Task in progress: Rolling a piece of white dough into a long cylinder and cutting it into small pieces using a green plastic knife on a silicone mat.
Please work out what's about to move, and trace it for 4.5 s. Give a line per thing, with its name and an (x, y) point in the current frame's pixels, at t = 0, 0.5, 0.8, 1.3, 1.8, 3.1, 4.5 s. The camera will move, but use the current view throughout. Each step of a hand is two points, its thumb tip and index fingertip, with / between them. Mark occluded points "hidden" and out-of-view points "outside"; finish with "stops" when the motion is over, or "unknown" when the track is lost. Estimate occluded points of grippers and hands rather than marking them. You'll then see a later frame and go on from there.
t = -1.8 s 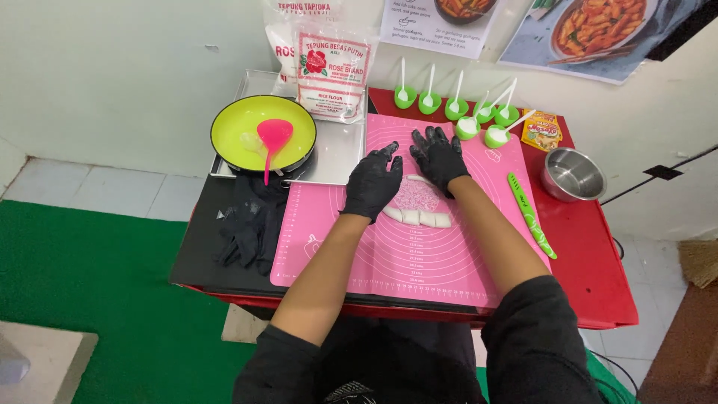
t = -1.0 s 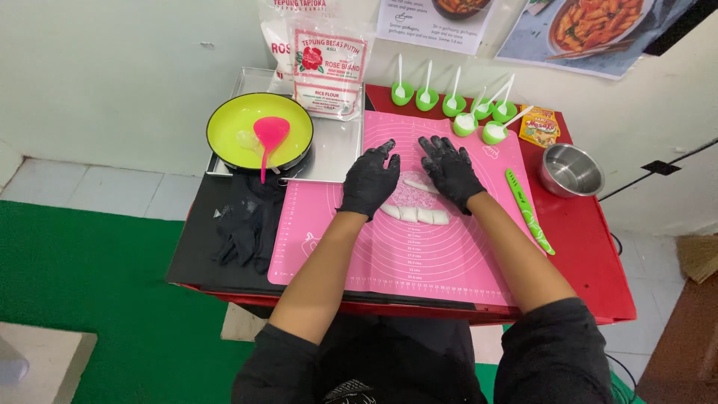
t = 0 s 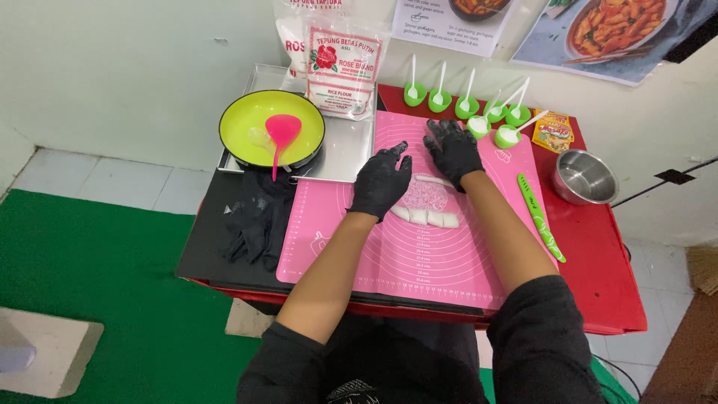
small white dough piece: (450, 221) (450, 221) (450, 221) (450, 221) (448, 217) (447, 216) (472, 155)
left hand: (409, 160)/(405, 146) (412, 171)/(410, 160) (412, 169)/(409, 159) (401, 160)/(400, 156) (402, 162)/(401, 154) (430, 213)/(428, 206) (406, 157)/(403, 151)
right hand: (423, 139)/(428, 121) (454, 171)/(457, 142) (453, 193)/(460, 153) (444, 232)/(441, 207) (447, 226)/(445, 211) (442, 229)/(444, 212) (486, 134)/(461, 133)

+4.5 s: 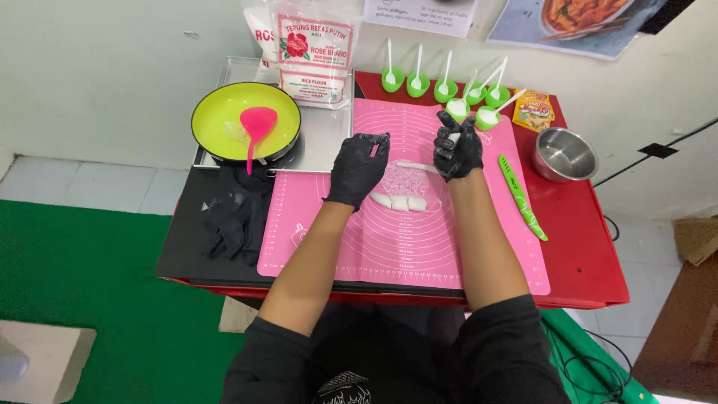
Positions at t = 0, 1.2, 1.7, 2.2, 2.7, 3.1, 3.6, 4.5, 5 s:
small white dough piece: (453, 138) (436, 119) (448, 133) (435, 133) (420, 134) (410, 143) (406, 143) (446, 125) (390, 128)
left hand: (386, 143)/(383, 138) (393, 151)/(390, 145) (393, 154)/(390, 147) (393, 154)/(389, 149) (400, 145)/(397, 122) (407, 145)/(409, 116) (401, 136)/(370, 98) (403, 143)/(397, 110) (396, 141)/(384, 115)
right hand: (467, 116)/(441, 117) (437, 117)/(423, 109) (466, 112)/(440, 123) (487, 110)/(465, 131) (447, 111)/(412, 107) (414, 122)/(399, 118) (413, 125)/(396, 129) (467, 105)/(445, 121) (442, 108)/(381, 117)

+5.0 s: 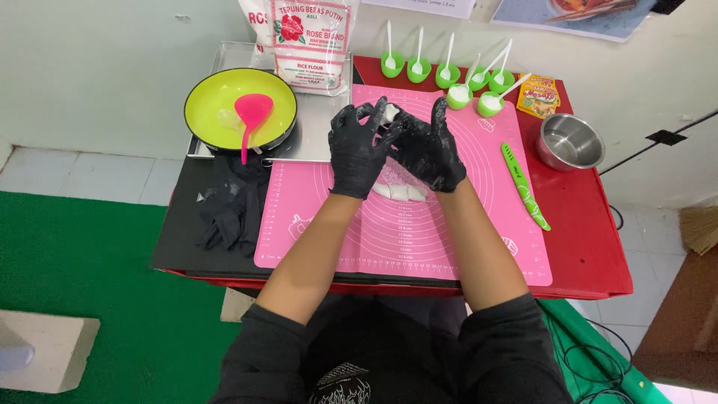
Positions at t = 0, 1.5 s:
small white dough piece: (389, 113) (397, 135)
left hand: (396, 128)/(383, 100) (390, 134)/(389, 118)
right hand: (443, 92)/(380, 102) (414, 106)/(389, 114)

